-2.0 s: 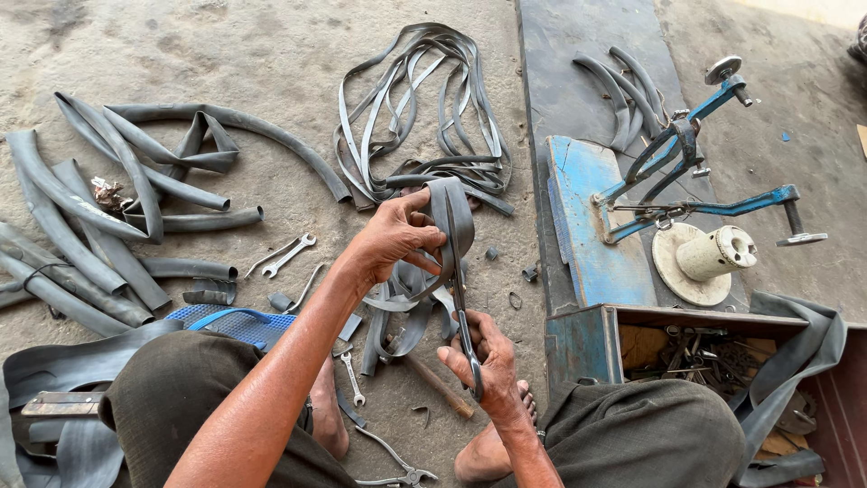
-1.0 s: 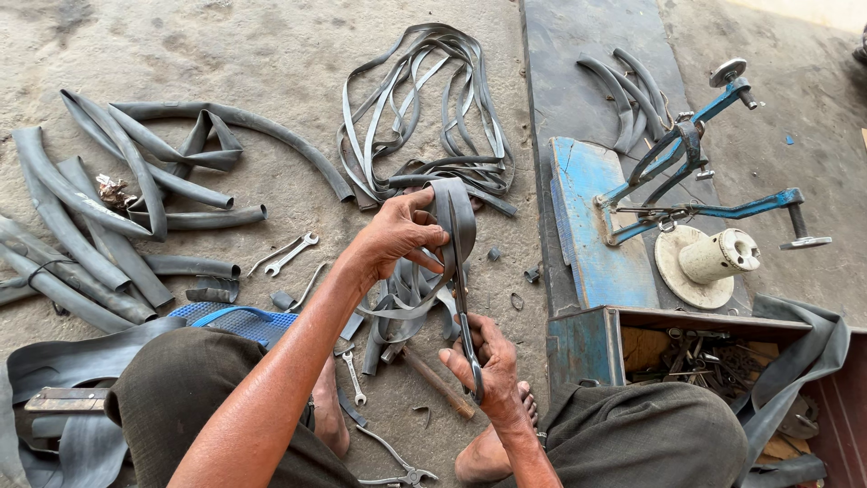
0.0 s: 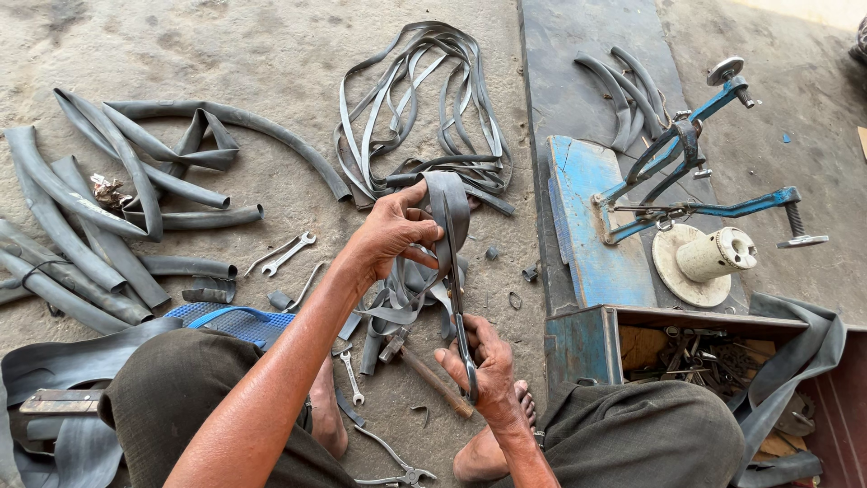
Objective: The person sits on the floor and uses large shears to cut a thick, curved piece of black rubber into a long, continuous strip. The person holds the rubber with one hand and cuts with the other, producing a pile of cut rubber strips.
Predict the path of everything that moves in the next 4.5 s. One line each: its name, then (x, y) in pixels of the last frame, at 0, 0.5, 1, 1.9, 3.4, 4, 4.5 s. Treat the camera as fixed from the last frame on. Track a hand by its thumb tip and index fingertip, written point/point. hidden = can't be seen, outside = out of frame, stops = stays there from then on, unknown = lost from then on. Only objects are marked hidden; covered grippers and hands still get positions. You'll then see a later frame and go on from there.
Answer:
left hand: (439, 233)/(439, 185) (450, 238)/(449, 191) (440, 223)/(447, 199) (434, 219)/(441, 199) (446, 237)/(453, 202) (440, 228)/(441, 191) (446, 242)/(443, 190)

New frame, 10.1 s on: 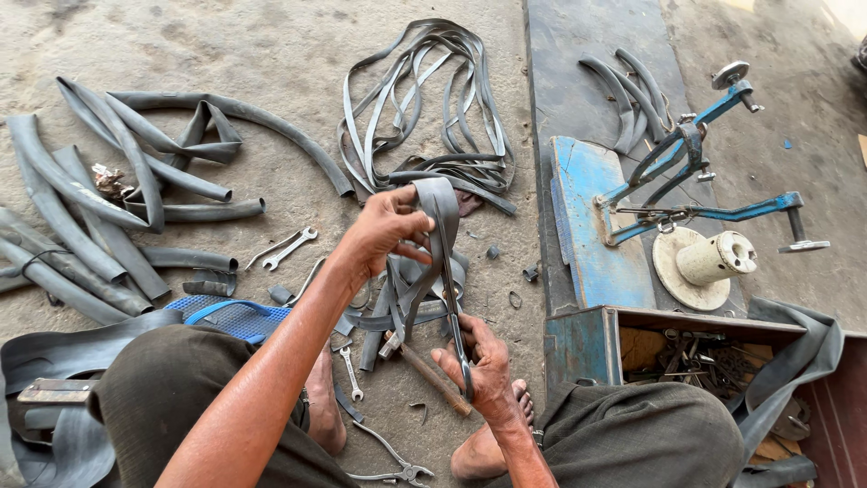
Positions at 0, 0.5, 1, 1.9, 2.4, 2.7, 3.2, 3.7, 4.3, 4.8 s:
left hand: (433, 224)/(440, 197) (443, 238)/(449, 199) (433, 226)/(441, 200) (433, 221)/(439, 190) (440, 235)/(443, 196) (437, 229)/(443, 200) (442, 240)/(444, 201) (431, 225)/(436, 195) (437, 238)/(444, 200) (443, 243)/(446, 201)

